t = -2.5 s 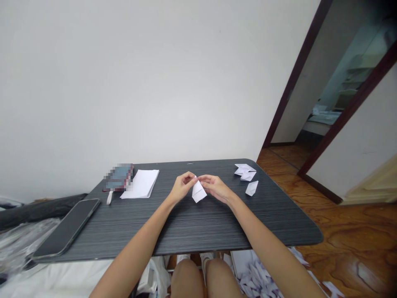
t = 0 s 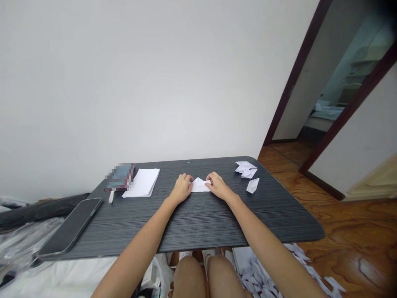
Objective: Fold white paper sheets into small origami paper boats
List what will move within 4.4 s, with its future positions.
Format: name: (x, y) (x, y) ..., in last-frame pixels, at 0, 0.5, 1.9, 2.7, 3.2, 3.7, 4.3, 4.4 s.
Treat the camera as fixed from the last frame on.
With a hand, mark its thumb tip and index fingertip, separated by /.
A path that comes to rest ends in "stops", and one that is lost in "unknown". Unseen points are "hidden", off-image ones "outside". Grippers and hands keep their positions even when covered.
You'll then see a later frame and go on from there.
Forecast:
white origami paper boat: (199, 185) (200, 184) (199, 184) (198, 183) (199, 182) (200, 182) (199, 178) (200, 173)
left hand: (192, 183)/(194, 181) (194, 187)/(194, 191) (195, 187)/(194, 189) (191, 184)/(191, 184) (194, 189)/(202, 189) (196, 187)/(194, 188) (193, 180)/(191, 173) (189, 174)/(188, 171)
right hand: (207, 184)/(206, 182) (209, 185)/(204, 188) (205, 184)/(204, 187) (205, 182)/(204, 182) (206, 186)/(201, 188) unknown

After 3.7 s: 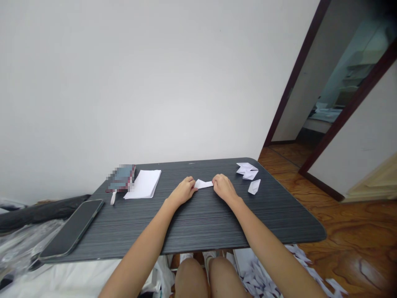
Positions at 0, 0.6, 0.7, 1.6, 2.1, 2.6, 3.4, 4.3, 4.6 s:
white origami paper boat: (202, 184) (201, 180) (202, 175) (198, 180) (201, 181) (201, 174) (201, 184) (201, 174) (201, 177)
left hand: (198, 189)/(196, 190) (195, 182)/(193, 175) (191, 176)/(190, 172) (190, 178)/(193, 176) (193, 177)/(193, 177) (192, 177)/(192, 177) (194, 192)/(193, 192) (199, 182)/(196, 185) (197, 181)/(198, 178)

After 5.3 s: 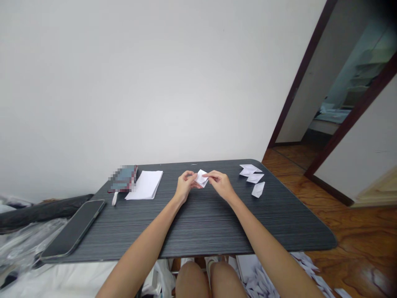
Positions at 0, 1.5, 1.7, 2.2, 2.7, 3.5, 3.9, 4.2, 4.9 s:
white origami paper boat: (202, 178) (205, 183) (205, 183) (204, 185) (205, 188) (205, 184) (205, 187) stops
left hand: (198, 175)/(198, 175) (205, 181)/(205, 180) (203, 178)/(206, 179) (203, 180)/(206, 181) (207, 186)/(205, 174) (202, 189)/(205, 180) (202, 190)/(202, 189) (204, 198)/(204, 194) (203, 192)/(204, 191)
right hand: (209, 177)/(203, 177) (207, 179)/(206, 181) (207, 179)/(208, 183) (208, 181)/(209, 184) (204, 185)/(208, 189) (208, 183)/(210, 180) (209, 185)/(210, 182) (210, 190)/(209, 190) (211, 190)/(207, 191)

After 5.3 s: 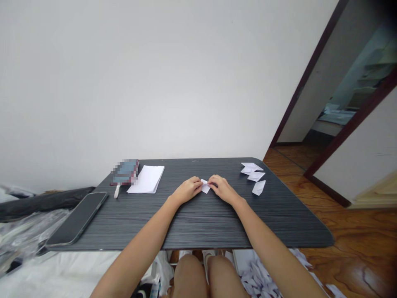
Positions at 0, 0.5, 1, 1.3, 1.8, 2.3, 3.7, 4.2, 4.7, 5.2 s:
left hand: (202, 187)/(203, 188) (199, 184)/(199, 186) (197, 184)/(195, 186) (198, 184)/(205, 185) (200, 191)/(202, 194) (202, 186)/(205, 187) stops
right hand: (210, 185)/(207, 186) (209, 183)/(208, 186) (210, 185)/(208, 183) (214, 186)/(207, 182) (215, 193)/(207, 189) (207, 185)/(208, 182) (210, 185)/(210, 186) (212, 185)/(207, 182) (215, 186)/(208, 182) (206, 179)/(208, 184)

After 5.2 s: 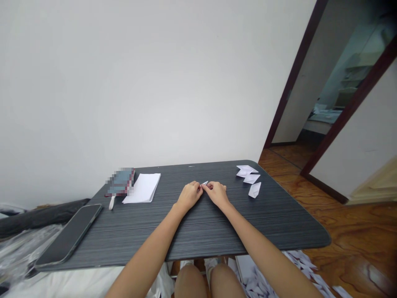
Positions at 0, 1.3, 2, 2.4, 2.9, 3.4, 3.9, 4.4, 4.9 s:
left hand: (201, 188)/(200, 192) (199, 184)/(201, 182) (196, 180)/(203, 185) (201, 186)/(203, 188) (206, 192)/(206, 192) (205, 190)/(205, 194) (200, 187)/(201, 192) (197, 182)/(199, 176) (194, 186)/(201, 185)
right hand: (203, 185)/(205, 189) (204, 184)/(200, 181) (203, 185)/(198, 185) (201, 184)/(200, 182) (202, 182)/(201, 183) (202, 181)/(200, 185) (200, 184)/(196, 185) (207, 179)/(201, 179) (204, 192)/(203, 191)

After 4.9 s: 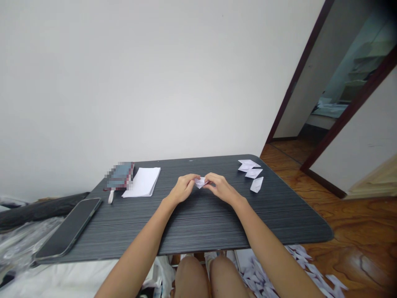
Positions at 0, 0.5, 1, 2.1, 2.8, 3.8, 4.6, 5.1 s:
white origami paper boat: (200, 182) (202, 177) (201, 179) (200, 182) (202, 180) (239, 177) stops
left hand: (195, 180)/(202, 180) (199, 182)/(201, 180) (200, 182)/(200, 174) (196, 176)/(200, 186) (196, 181)/(201, 182) (156, 182)/(148, 180) (156, 183)/(152, 183) (156, 185)/(150, 183)
right hand: (205, 186)/(204, 186) (206, 182)/(208, 183) (204, 181)/(205, 177) (207, 174)/(205, 183) (209, 178)/(202, 175) (249, 170)/(249, 163) (246, 169)/(241, 164) (245, 170)/(240, 165)

